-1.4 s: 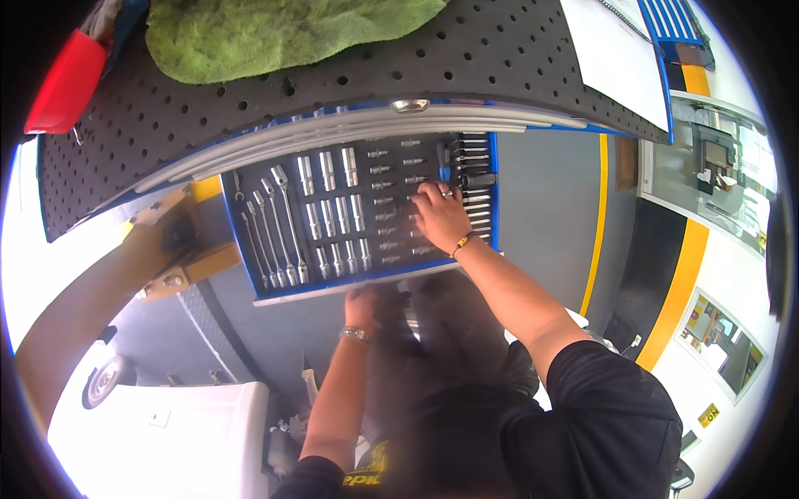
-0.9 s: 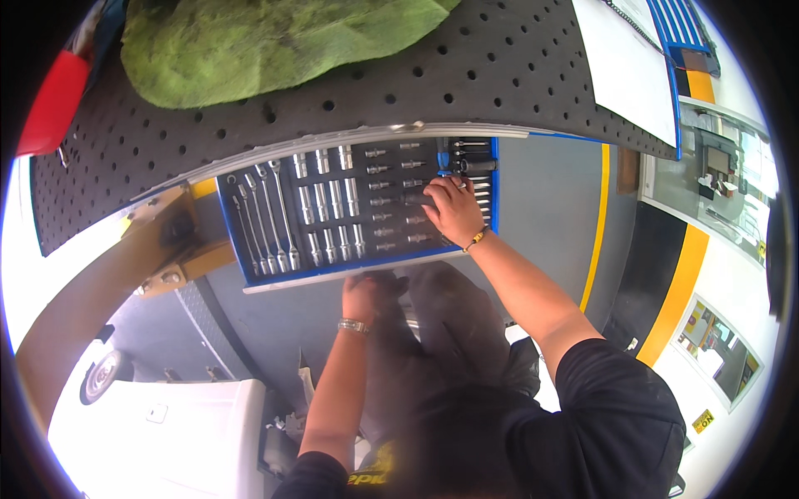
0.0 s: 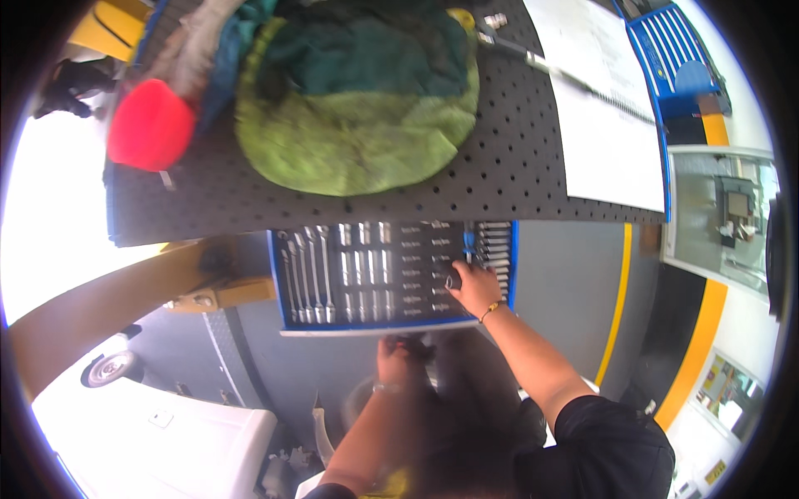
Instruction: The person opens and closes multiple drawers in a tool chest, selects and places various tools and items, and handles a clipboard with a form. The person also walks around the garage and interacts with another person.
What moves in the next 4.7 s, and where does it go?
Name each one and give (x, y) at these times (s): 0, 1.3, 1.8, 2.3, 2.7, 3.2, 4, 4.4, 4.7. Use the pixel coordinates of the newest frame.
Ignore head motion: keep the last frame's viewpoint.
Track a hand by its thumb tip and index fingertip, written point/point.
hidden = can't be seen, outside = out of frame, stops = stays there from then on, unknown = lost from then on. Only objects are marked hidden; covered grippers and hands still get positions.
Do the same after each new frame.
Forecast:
blue drawer of sockets and wrenches: (390, 274) (389, 227) hidden hidden hidden hidden hidden hidden hidden
small black flashlight: (453, 279) (512, 268) hidden hidden hidden hidden hidden hidden (541, 356)
black work gloves: (415, 349) (385, 362) (422, 337) (411, 349) (372, 349) (370, 337) (320, 343) (268, 366) outside
deep blue drawer with gray case: hidden hidden (344, 238) (344, 238) (352, 219) (368, 243) (383, 254) stops
yellow plastic container: hidden hidden hidden hidden hidden (344, 223) (355, 294) (457, 352) (472, 323)
yellow container lid: hidden hidden hidden hidden hidden (328, 207) (340, 296) (267, 355) (390, 71)
left hand: (403, 349)/(396, 332) (361, 371)/(356, 356) (425, 350)/(415, 335) (408, 353)/(386, 341) (373, 356)/(372, 351) (371, 347)/(370, 340) (340, 312)/(323, 310) (279, 373)/(255, 360) (482, 171)/(317, 15)
right hand: (453, 289)/(459, 268) (511, 280)/(507, 267) (432, 235)/(430, 226) (420, 242)/(424, 234) (419, 185)/(407, 185) (408, 281)/(407, 273) (353, 305)/(343, 285) (463, 373)/(455, 342) (513, 396)/(513, 333)

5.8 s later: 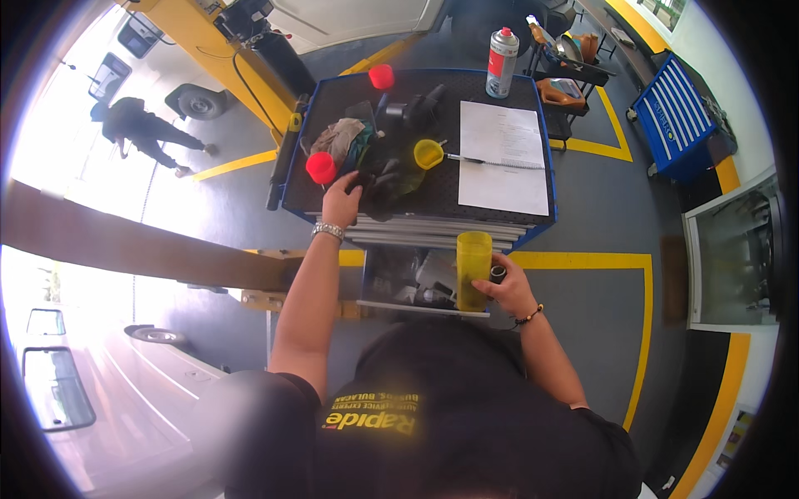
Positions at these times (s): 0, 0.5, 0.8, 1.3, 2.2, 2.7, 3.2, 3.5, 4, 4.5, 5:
small black flashlight: (497, 273) (479, 271) (479, 277) (475, 286) (463, 294) (468, 301) (486, 300) (496, 289) (482, 287) (488, 286) (493, 286)
black work gloves: (385, 183) (394, 176) (400, 177) (393, 176) (426, 253) (439, 277) hidden hidden hidden hidden hidden
yellow plastic container: (473, 271) (455, 267) (455, 271) (447, 283) (439, 304) (447, 305) (448, 282) (456, 273) (444, 279) (435, 281) (457, 269)
yellow container lid: (428, 153) (428, 153) (428, 153) (428, 153) (428, 153) (428, 153) (437, 154) (438, 216) (415, 230) (404, 232) (441, 221)
left hand: (359, 189)/(353, 173) (380, 195)/(383, 190) (397, 190)/(386, 170) (402, 198)/(400, 171) (413, 270)/(418, 252) (433, 312)/(421, 294) (430, 164)/(449, 133) (430, 204)/(433, 192) (435, 245)/(417, 210) (416, 244)/(404, 215) (438, 210)/(440, 204)
right hand: (475, 284)/(481, 259) (454, 286)/(462, 250) (455, 290)/(465, 254) (454, 303)/(459, 266) (443, 316)/(444, 281) (448, 325)/(449, 283) (463, 320)/(467, 277) (473, 313)/(471, 265) (463, 313)/(451, 270) (456, 310)/(451, 275) (479, 304)/(476, 266)

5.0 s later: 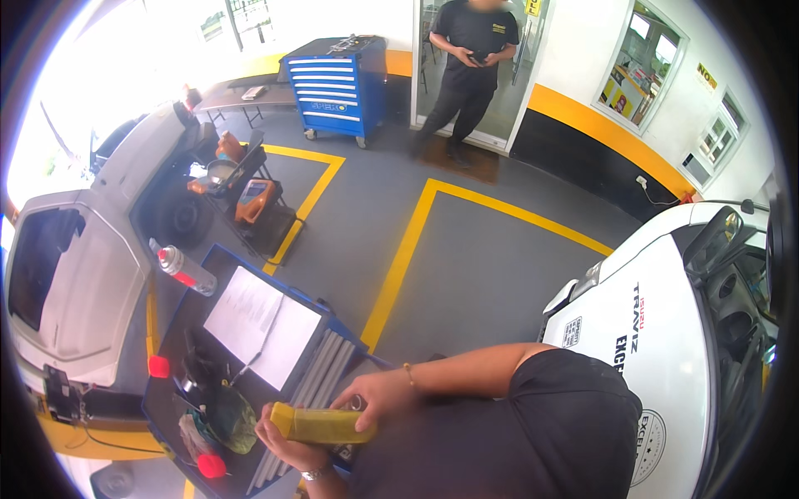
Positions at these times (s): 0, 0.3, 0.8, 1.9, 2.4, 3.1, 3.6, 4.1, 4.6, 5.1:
small black flashlight: (356, 404) (351, 400) (341, 392) (410, 359) (494, 342) hidden hidden hidden hidden hidden
yellow plastic container: (331, 425) (327, 412) (294, 433) (292, 473) (292, 473) hidden hidden hidden hidden hidden
yellow container lid: (283, 420) (273, 399) (245, 422) (286, 484) (286, 484) hidden hidden hidden hidden hidden
dark smartphone: (178, 408) (178, 408) (178, 408) (178, 408) (178, 408) (178, 408) (178, 408) (178, 393) (146, 394) (252, 224)
left hand: (270, 422)/(270, 413) (280, 421)/(260, 386) (272, 425)/(240, 398) (346, 461)/(345, 477) (388, 491)/(384, 495) (242, 419)/(237, 416) (201, 413)/(194, 420) (182, 393)/(166, 395) (153, 389)/(140, 385) (217, 222)/(255, 188)
right hand: (364, 426)/(334, 409) (358, 407)/(335, 407) (350, 400)/(334, 418) (396, 363)/(397, 363) (476, 349)/(484, 346) (432, 325)/(438, 321) (444, 267)/(450, 268) (446, 362)/(454, 356) (472, 421)/(475, 423) (489, 303)/(493, 306)

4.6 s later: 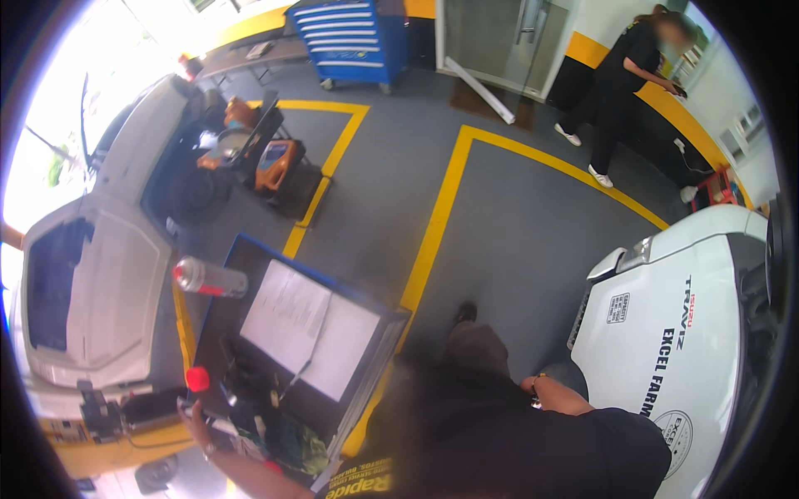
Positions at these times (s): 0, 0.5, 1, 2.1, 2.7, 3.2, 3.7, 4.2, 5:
small black flashlight: hidden hidden (547, 117) (642, 104) (688, 161) (709, 196) (724, 228) (735, 256) (748, 310)
dark smartphone: (188, 407) (292, 245) hidden hidden hidden hidden hidden hidden hidden
left hand: (195, 402)/(181, 398) (243, 261)/(287, 194) (535, 135)/(537, 134) (643, 110)/(643, 108) (688, 163)/(688, 164) (686, 172)/(683, 172) (727, 218)/(726, 219) (735, 255)/(733, 255) (748, 311)/(747, 311)
right hand: (518, 394)/(519, 394) (542, 275)/(544, 277) (556, 110)/(553, 105) (627, 201)/(625, 211) (670, 207)/(669, 210) (677, 241)/(672, 243) (716, 264)/(711, 263) (710, 298)/(707, 296) (731, 346)/(728, 346)

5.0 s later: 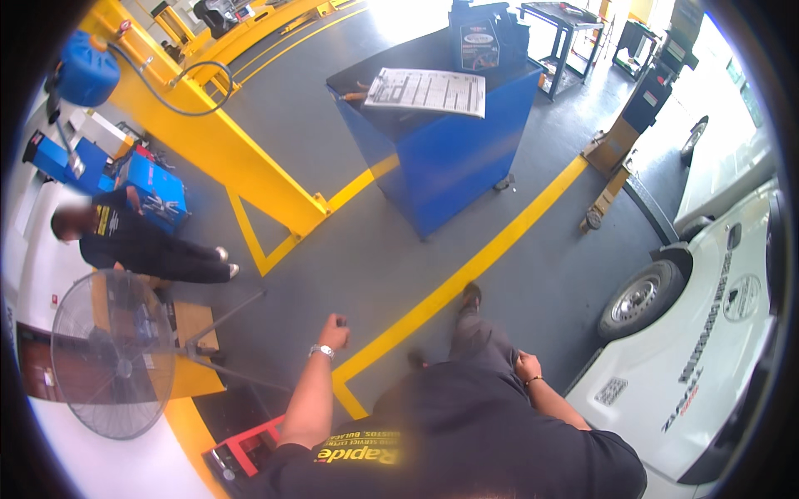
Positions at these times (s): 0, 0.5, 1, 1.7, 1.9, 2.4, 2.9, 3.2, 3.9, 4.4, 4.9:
small black flashlight: (341, 323) (449, 166) (445, 143) (384, 329) (389, 364) (448, 467) outside hidden hidden hidden outside
clipboard with form: (424, 92) (424, 92) (427, 91) (311, 283) (313, 347) outside outside outside outside hidden hidden
metal tool with orange wrapping: (353, 96) (353, 96) (353, 96) (372, 89) (329, 67) (287, 384) outside outside outside outside outside
left hand: (348, 328)/(345, 322) (447, 139)/(449, 138) (438, 120)/(439, 124) (353, 319)/(349, 316) (358, 371)/(361, 370) (434, 479)/(430, 476) outside outside unknown
right hand: (516, 352)/(515, 352) (520, 279)/(517, 285) (524, 254)/(523, 257) (402, 83)/(400, 79) (373, 72)/(371, 69) (324, 368)/(317, 368) outside outside outside outside outside

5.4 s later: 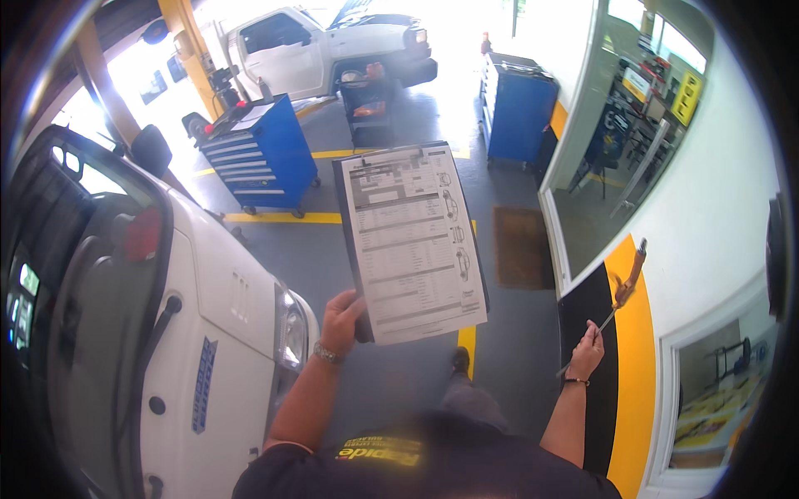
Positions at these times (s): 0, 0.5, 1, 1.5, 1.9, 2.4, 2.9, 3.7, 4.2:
clipboard with form: (412, 243) (389, 206) (386, 198) (398, 210) (424, 206) (454, 203) (461, 209) (457, 214) (428, 196)
metal tool with orange wrapping: (623, 294) (501, 159) (399, 186) (366, 211) (371, 222) (378, 237) (347, 195) hidden hidden
blue drawer of power tools: hidden hidden hidden (316, 184) (330, 202) (354, 184) (357, 164) stops
left hand: (361, 297)/(369, 294) (385, 261)/(388, 256) (421, 246)/(400, 241) (461, 212)/(444, 221) (496, 182)/(482, 197) (492, 172)/(482, 187) (496, 174)/(488, 188) (506, 209)/(495, 220) (491, 205)/(481, 210)
right hand: (589, 325)/(585, 321) (512, 194)/(512, 199) (424, 194)/(429, 198) (378, 205)/(368, 205) (388, 206)/(381, 210) (387, 216)/(386, 216) (363, 206)/(362, 203) (418, 219)/(412, 221) (405, 180)/(404, 188)

